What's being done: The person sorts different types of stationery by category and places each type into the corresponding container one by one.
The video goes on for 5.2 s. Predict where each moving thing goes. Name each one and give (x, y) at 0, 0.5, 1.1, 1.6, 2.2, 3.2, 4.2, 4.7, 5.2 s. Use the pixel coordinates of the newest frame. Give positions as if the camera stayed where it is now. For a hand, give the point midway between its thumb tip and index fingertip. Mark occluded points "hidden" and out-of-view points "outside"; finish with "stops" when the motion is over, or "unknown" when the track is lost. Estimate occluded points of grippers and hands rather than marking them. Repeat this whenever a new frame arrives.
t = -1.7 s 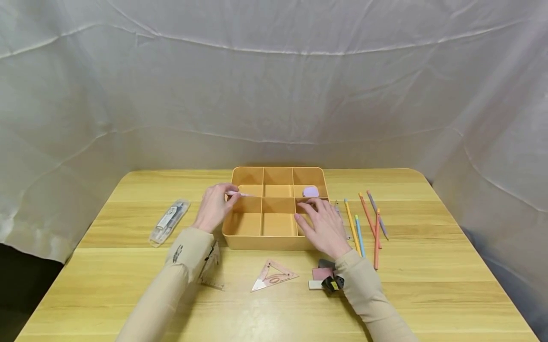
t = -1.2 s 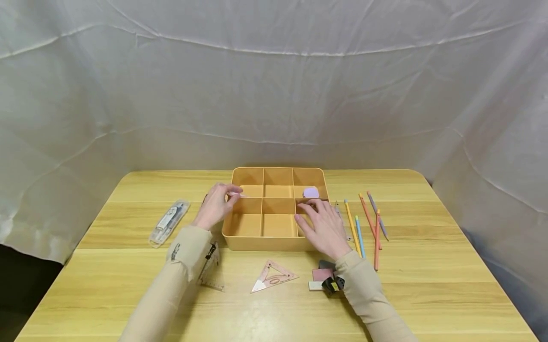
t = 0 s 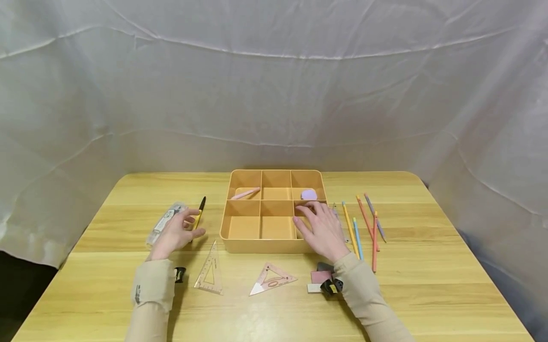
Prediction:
yellow and black pen: (199, 217) (199, 217) (199, 217) (198, 218) (200, 214) (203, 187) (235, 193) (240, 197) (241, 196)
left hand: (203, 221) (201, 225) (200, 227) (197, 227) (191, 222) (198, 200) (228, 198) (235, 201) (236, 198)

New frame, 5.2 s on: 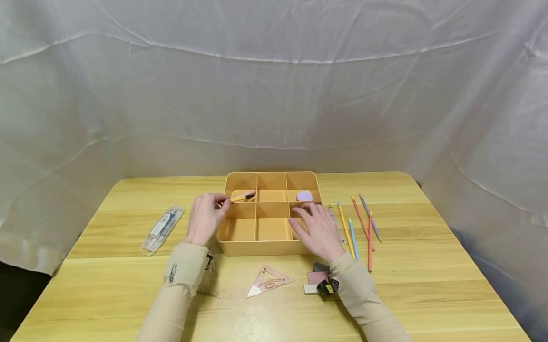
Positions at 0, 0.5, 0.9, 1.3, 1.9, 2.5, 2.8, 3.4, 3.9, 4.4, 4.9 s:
red pencil with yellow cap: (370, 242) (370, 242) (370, 242) (370, 242) (370, 242) (370, 242) (370, 242) (367, 241) (368, 240) (363, 219) (356, 202)

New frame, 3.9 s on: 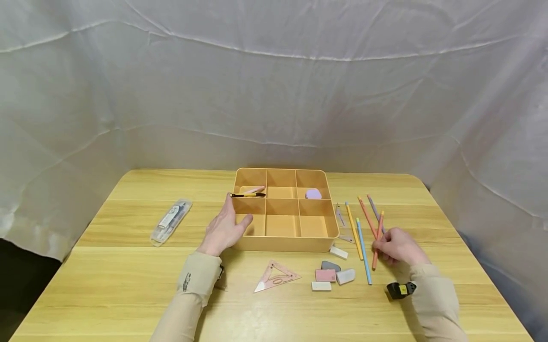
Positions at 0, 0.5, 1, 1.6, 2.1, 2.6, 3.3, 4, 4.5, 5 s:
red pencil with yellow cap: (378, 240) (374, 220) (368, 202) (369, 194) (339, 185) (325, 184) (305, 192) (287, 193) stops
right hand: (378, 249) (373, 231) (364, 215) (358, 197) (338, 186) (328, 181) (308, 190) (314, 192) (354, 196) (359, 216)

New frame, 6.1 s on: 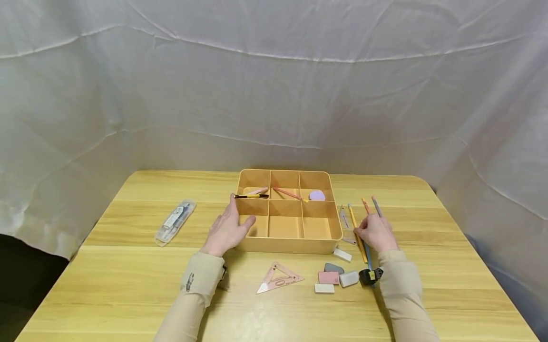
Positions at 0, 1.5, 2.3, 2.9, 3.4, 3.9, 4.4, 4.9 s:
yellow pencil with blue cap: (358, 233) (365, 206) (366, 201) (360, 195) (342, 192) (332, 187) (323, 188) (321, 186)
right hand: (359, 232) (364, 211) (363, 196) (359, 194) (354, 196) (349, 195) (345, 201) (336, 206)

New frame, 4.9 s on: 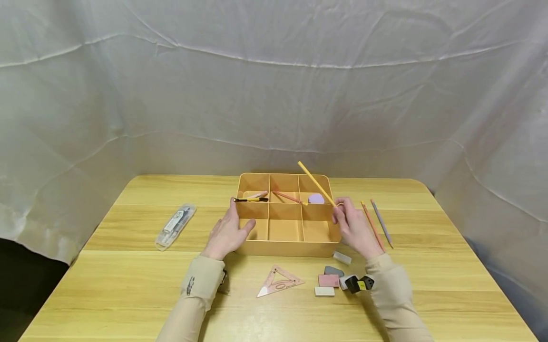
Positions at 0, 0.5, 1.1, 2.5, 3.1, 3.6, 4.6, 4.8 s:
yellow pencil with blue cap: (320, 188) (316, 190) (312, 192) (316, 187) (321, 185) (317, 185) (305, 199) (302, 202)
right hand: (335, 208) (331, 211) (329, 212) (327, 212) (325, 212) (322, 212) (316, 210) (311, 209)

